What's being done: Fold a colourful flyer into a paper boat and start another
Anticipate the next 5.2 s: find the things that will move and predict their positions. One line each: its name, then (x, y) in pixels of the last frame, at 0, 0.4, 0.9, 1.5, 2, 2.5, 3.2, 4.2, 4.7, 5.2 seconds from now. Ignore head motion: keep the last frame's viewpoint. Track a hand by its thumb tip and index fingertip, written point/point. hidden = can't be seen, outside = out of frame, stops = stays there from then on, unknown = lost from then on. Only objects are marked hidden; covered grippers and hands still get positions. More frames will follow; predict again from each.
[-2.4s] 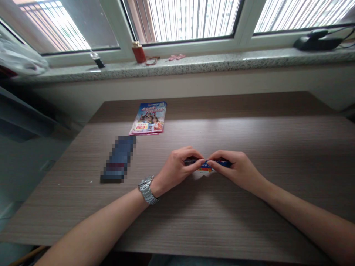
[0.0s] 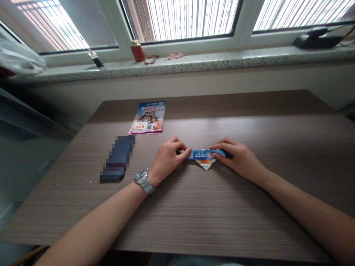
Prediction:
folded colourful flyer: (204, 157) (206, 157) (207, 158) (207, 158) (208, 157) (209, 157) (203, 150) (200, 147) (202, 148) (201, 153)
left hand: (190, 150)/(188, 153) (199, 165)/(206, 159) (203, 176)/(211, 166) (204, 177)/(212, 166) (205, 177)/(212, 166) (206, 178)/(211, 167) (201, 171)/(203, 158) (205, 171)/(207, 153) (201, 170)/(205, 157) (200, 167)/(204, 161)
right hand: (214, 155)/(210, 151) (213, 155)/(208, 151) (213, 156)/(209, 153) (214, 155)/(209, 153) (215, 156)/(205, 152) (228, 155)/(218, 153) (229, 155)/(219, 154) (222, 164)/(208, 163) (219, 162)/(207, 160) (216, 161)/(203, 155)

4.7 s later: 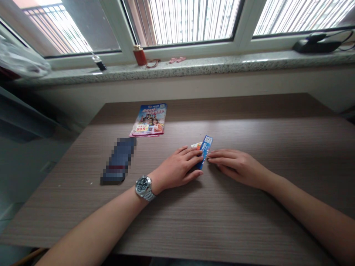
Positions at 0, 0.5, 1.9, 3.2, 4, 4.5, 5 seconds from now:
left hand: (202, 173)/(206, 160) (200, 170)/(205, 164) (200, 163)/(203, 159) (198, 158)/(200, 156) (201, 163)/(199, 161) (195, 162)/(194, 161) (204, 175)/(198, 158)
right hand: (220, 166)/(208, 164) (216, 165)/(204, 158) (212, 164)/(205, 161) (211, 167)/(203, 158) (211, 165)/(206, 162) (212, 165)/(209, 161) (216, 162)/(211, 160)

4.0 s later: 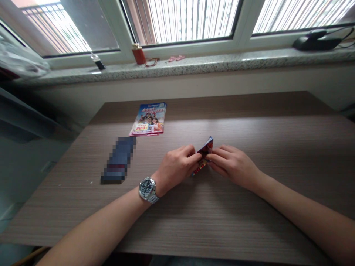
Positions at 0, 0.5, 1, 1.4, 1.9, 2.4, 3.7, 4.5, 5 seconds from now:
left hand: (200, 161)/(198, 159) (194, 160)/(194, 160) (203, 174)/(198, 157) (197, 164)/(198, 159) (196, 163)/(198, 159) (196, 160)/(199, 158) (193, 155)/(192, 153) (196, 158)/(196, 152) (198, 159)/(197, 153)
right hand: (210, 164)/(206, 160) (212, 164)/(208, 160) (216, 160)/(211, 159) (216, 160)/(210, 157) (216, 160)/(212, 158) (218, 159)/(214, 159) (213, 156)/(210, 152) (211, 156)/(205, 150) (208, 161)/(204, 152)

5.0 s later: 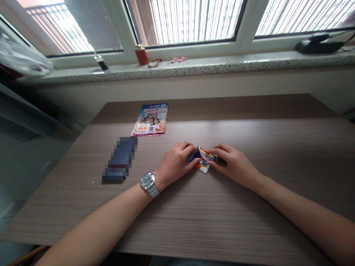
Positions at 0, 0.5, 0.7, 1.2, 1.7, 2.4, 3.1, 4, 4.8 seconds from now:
left hand: (199, 160)/(199, 154) (207, 164)/(200, 155) (206, 163)/(201, 155) (203, 161)/(201, 153) (200, 159)/(201, 149) (200, 159)/(200, 156) (199, 158)/(200, 155) (200, 159)/(201, 152) (200, 165)/(205, 153)
right hand: (210, 162)/(205, 154) (208, 163)/(205, 156) (207, 163)/(205, 156) (208, 163)/(204, 156) (210, 162)/(201, 154) (211, 164)/(201, 158) (209, 167)/(199, 159) (210, 166)/(205, 162) (211, 165)/(203, 158)

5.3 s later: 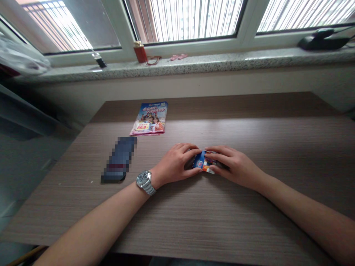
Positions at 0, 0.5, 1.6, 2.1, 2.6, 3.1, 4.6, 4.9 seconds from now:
folded colourful flyer: (204, 163) (206, 160) (207, 154) (204, 157) stops
left hand: (201, 170)/(204, 153) (204, 173)/(203, 152) (196, 154)/(199, 150) (194, 153)/(196, 152) (194, 152)/(197, 150) (198, 160)/(199, 154) (202, 166)/(205, 160) (203, 168)/(208, 155)
right hand: (212, 167)/(203, 158) (215, 165)/(203, 158) (215, 161)/(210, 146) (211, 164)/(202, 153) (211, 164)/(203, 153) (211, 163)/(205, 155) (214, 161)/(207, 161) (214, 162)/(208, 161)

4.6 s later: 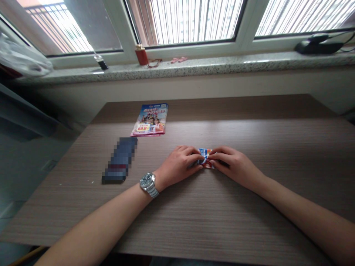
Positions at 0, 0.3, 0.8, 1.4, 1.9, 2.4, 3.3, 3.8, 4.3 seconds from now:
left hand: (202, 167)/(205, 161) (203, 168)/(208, 155) (205, 174)/(208, 159) (206, 173)/(206, 160) (205, 173)/(208, 160) stops
right hand: (214, 162)/(207, 162) (214, 162)/(208, 161) (212, 164)/(207, 163) (209, 168)/(206, 167) (208, 166)/(209, 167) (211, 172)/(206, 169) (211, 174)/(204, 171) (211, 175)/(202, 170) (214, 168)/(205, 163)

